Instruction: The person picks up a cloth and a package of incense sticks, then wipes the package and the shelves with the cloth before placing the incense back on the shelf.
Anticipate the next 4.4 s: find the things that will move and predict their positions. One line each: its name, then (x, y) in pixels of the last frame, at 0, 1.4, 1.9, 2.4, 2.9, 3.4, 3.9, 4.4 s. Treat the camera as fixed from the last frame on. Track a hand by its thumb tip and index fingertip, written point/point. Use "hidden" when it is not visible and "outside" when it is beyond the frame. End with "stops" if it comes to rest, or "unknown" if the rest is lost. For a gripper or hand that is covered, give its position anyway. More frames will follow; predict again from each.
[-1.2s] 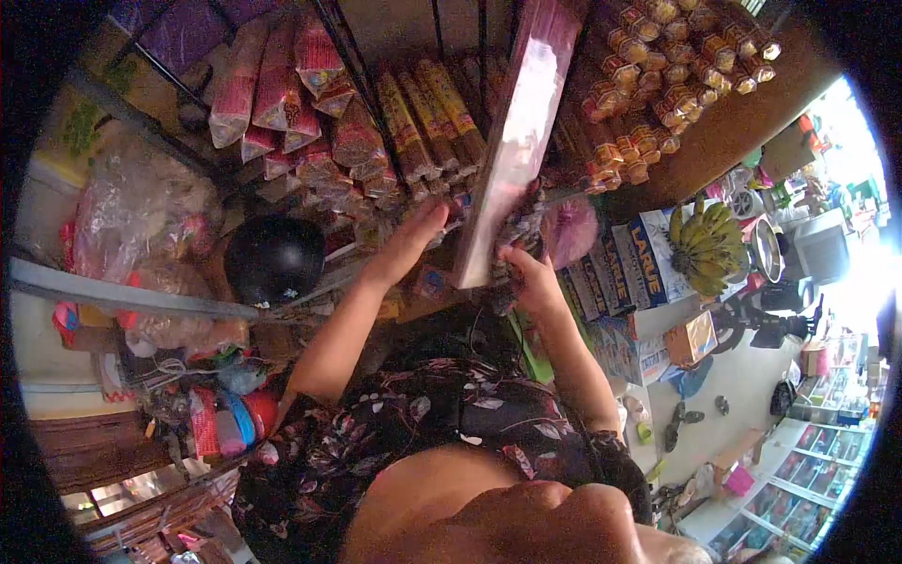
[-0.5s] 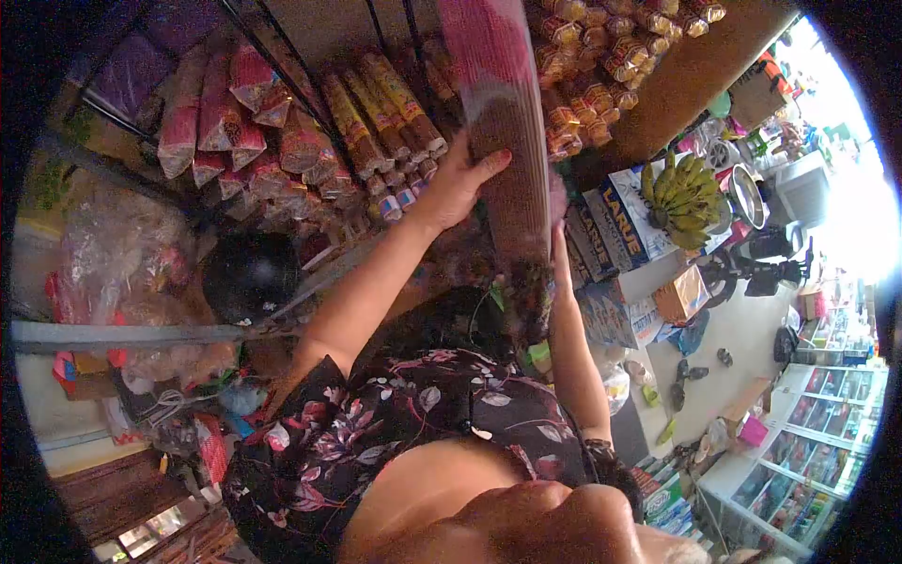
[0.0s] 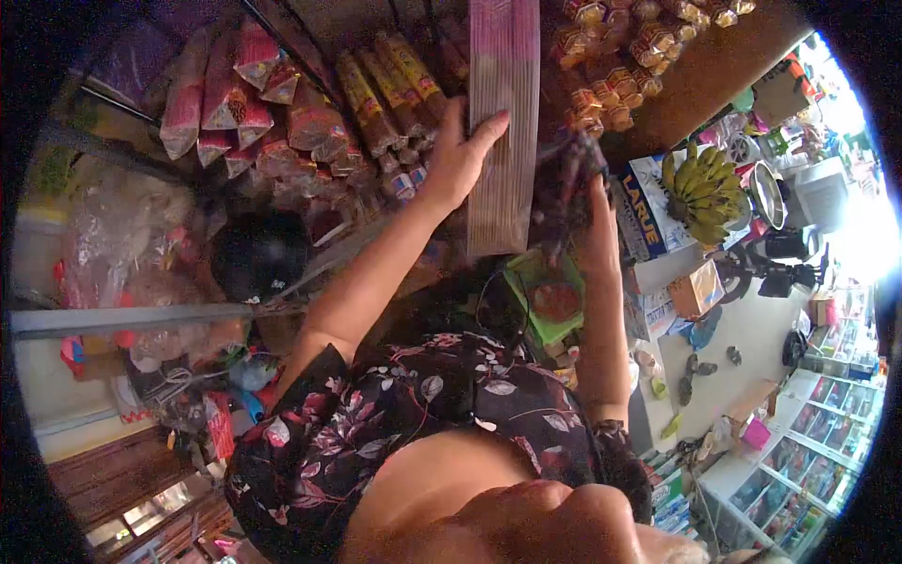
long flat pink and brown incense package: (503, 116) (533, 80) (524, 163) (509, 176) (506, 180) outside (475, 28) (486, 16)
dark patterned cloth: (567, 190) (526, 182) (604, 89) (616, 103) (659, 113) (496, 158) (488, 250) (702, 245)
left hand: (506, 117)/(492, 103) (502, 129)/(491, 126) (497, 186)/(482, 164) (476, 200)/(463, 174) (465, 202)/(450, 175) (432, 41)/(422, 34) outside (482, 0)/outside
right hand: (585, 173)/(565, 159) (510, 212)/(530, 176) (585, 93)/(644, 72) (627, 76)/(628, 67) (670, 99)/(665, 86) (494, 152)/(512, 112) (506, 217)/(520, 177) (746, 259)/(748, 233)

